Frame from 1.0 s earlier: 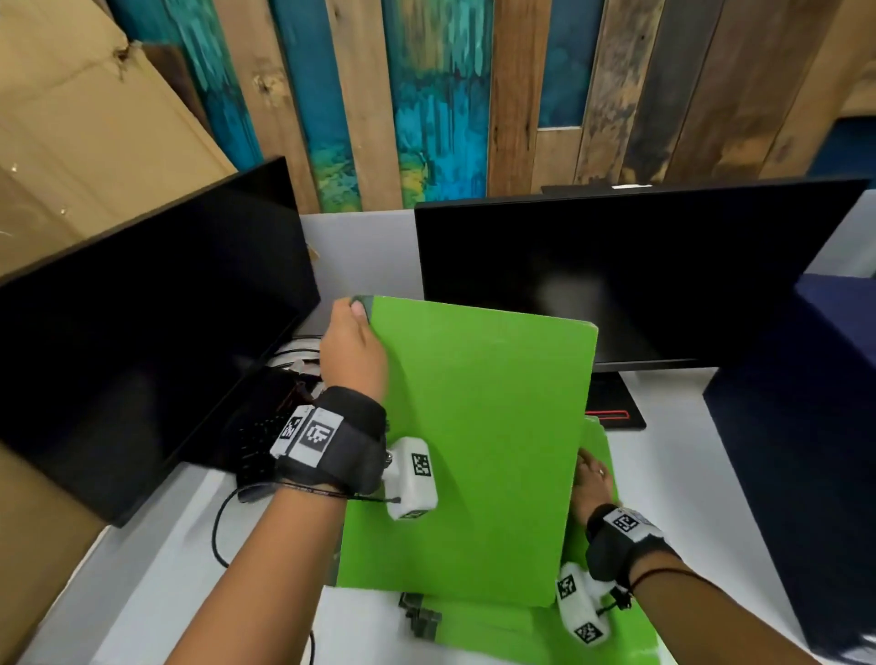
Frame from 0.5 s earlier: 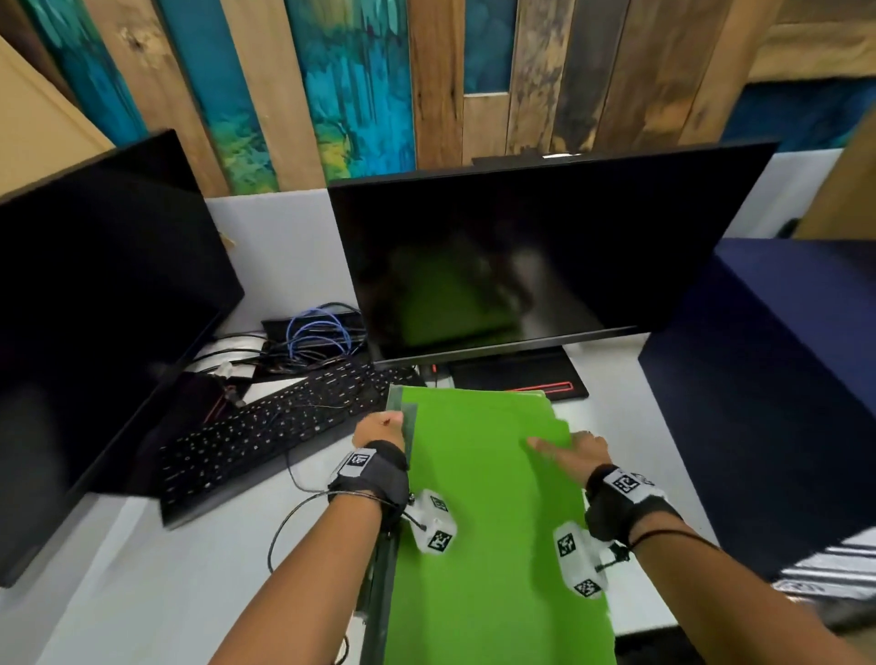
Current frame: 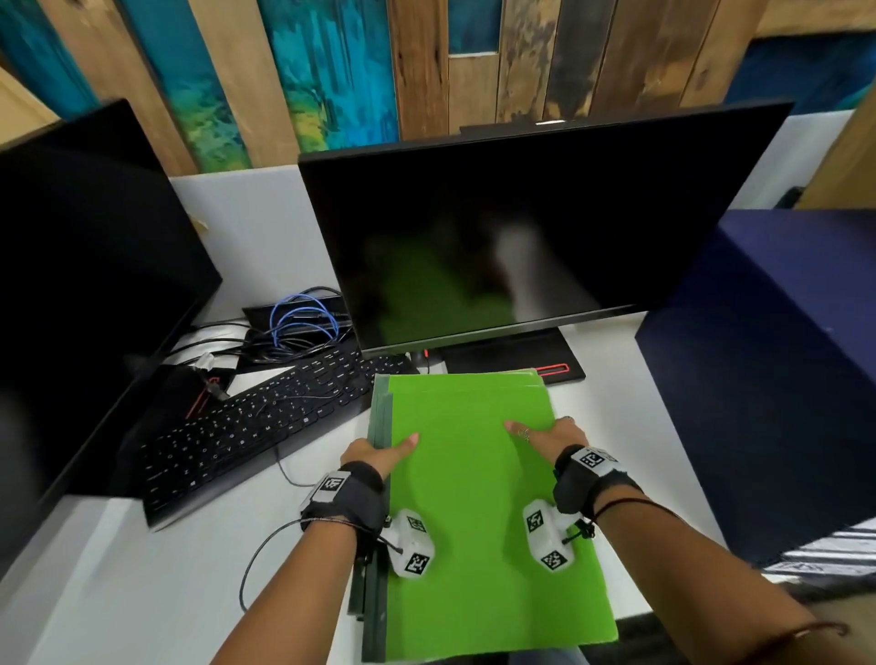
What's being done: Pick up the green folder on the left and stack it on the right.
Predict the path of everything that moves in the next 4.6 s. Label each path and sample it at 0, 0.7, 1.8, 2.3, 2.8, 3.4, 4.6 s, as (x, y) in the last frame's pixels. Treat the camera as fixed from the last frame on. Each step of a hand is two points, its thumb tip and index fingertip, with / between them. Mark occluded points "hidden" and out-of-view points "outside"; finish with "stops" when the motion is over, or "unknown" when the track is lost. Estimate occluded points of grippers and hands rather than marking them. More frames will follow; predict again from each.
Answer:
green folder with grey spine: (479, 514) (469, 416) (474, 432) (475, 440) (556, 437) (588, 456) (580, 439)
stack of green folders: (479, 505) (470, 402) (474, 405) (475, 415) (553, 433) (584, 456) (575, 440)
left hand: (419, 435)/(381, 451) (410, 354)/(373, 340) (342, 299)/(319, 276) (428, 435)/(368, 398) (515, 416)/(464, 391) (544, 418)/(486, 426) (541, 433)/(487, 413)
right hand: (506, 423)/(557, 425) (532, 349)/(552, 332) (586, 276)/(597, 317) (610, 364)/(588, 341) (647, 364)/(662, 355) (616, 390)/(664, 373) (593, 409)/(603, 383)

